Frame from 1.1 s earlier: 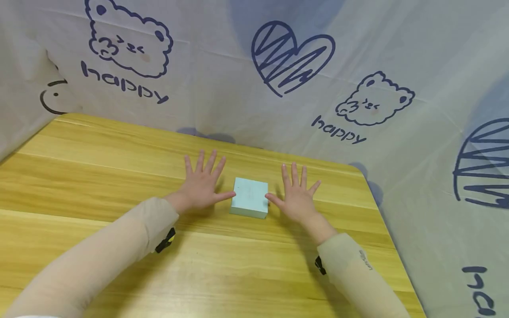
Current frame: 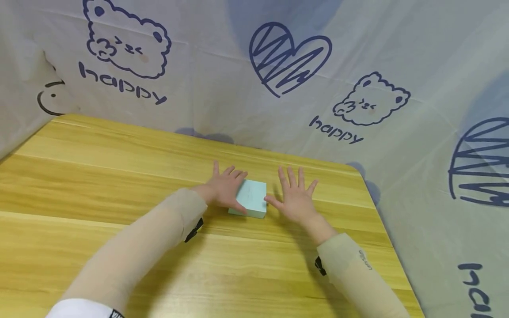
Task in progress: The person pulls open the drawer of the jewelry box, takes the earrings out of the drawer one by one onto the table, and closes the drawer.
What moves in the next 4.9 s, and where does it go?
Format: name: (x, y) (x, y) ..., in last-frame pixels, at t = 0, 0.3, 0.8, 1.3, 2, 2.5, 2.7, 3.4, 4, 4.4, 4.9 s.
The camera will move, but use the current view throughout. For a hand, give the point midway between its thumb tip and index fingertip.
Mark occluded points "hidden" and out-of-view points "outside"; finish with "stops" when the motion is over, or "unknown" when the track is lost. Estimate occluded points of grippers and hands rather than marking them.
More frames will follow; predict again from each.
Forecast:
right hand: (269, 181) (270, 186) (262, 194) (258, 198) (257, 199) (258, 199) (261, 198) (270, 201) (272, 200) (277, 202) (282, 201)

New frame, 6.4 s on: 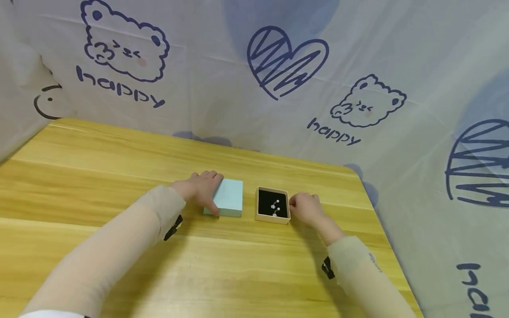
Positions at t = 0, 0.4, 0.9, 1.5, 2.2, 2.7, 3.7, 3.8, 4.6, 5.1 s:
white flower and pearl earring: (274, 205) (274, 205) (274, 205) (274, 205) (274, 205) (289, 203) (302, 189) (308, 187) (309, 194) (309, 197)
left hand: (222, 192) (226, 190) (259, 195) (264, 200) stops
right hand: (288, 206) (287, 203) (287, 204) (286, 195) (274, 200) (274, 199) (282, 191) (286, 189) (295, 193) (296, 196)

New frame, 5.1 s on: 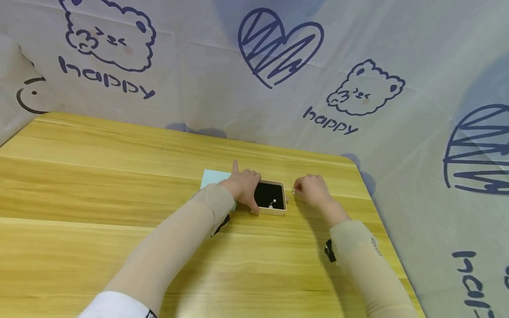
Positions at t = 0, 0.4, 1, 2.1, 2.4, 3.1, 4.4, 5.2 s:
white flower and pearl earring: (272, 205) (272, 205) (272, 205) (272, 205) (271, 205) (272, 204) (297, 199) (299, 207)
right hand: (291, 187) (295, 191) (296, 190) (270, 198) (270, 198) (271, 196) (296, 194) (298, 202)

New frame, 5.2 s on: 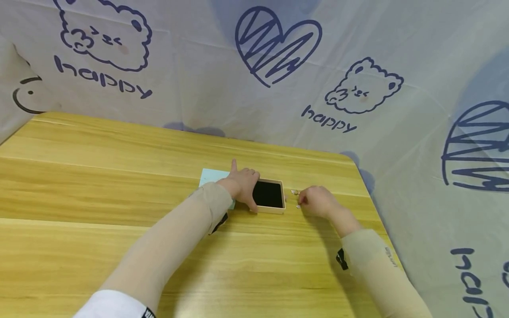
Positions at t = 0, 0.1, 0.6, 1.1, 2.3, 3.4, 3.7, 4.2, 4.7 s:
tan drawer with black lining: hidden hidden (268, 195) hidden (267, 195) (264, 193) (257, 192) (251, 193) (247, 192)
right hand: (298, 201) (298, 201) (291, 182) (273, 190) (270, 192) (268, 189) (262, 188) (254, 189) (250, 189)

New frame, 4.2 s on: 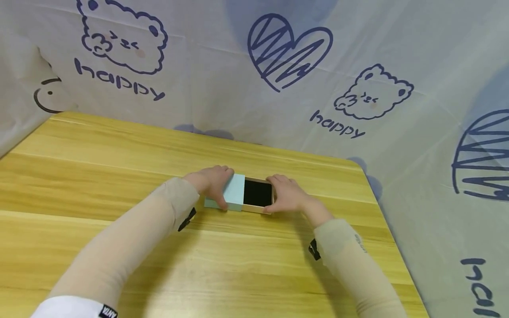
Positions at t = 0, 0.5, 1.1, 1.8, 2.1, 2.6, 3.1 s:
left hand: (231, 189) (231, 188) (223, 186) (222, 185) (222, 186) (219, 185) (221, 189)
right hand: (261, 191) (256, 192) (261, 192) (258, 191) (250, 190) (251, 191) (244, 196)

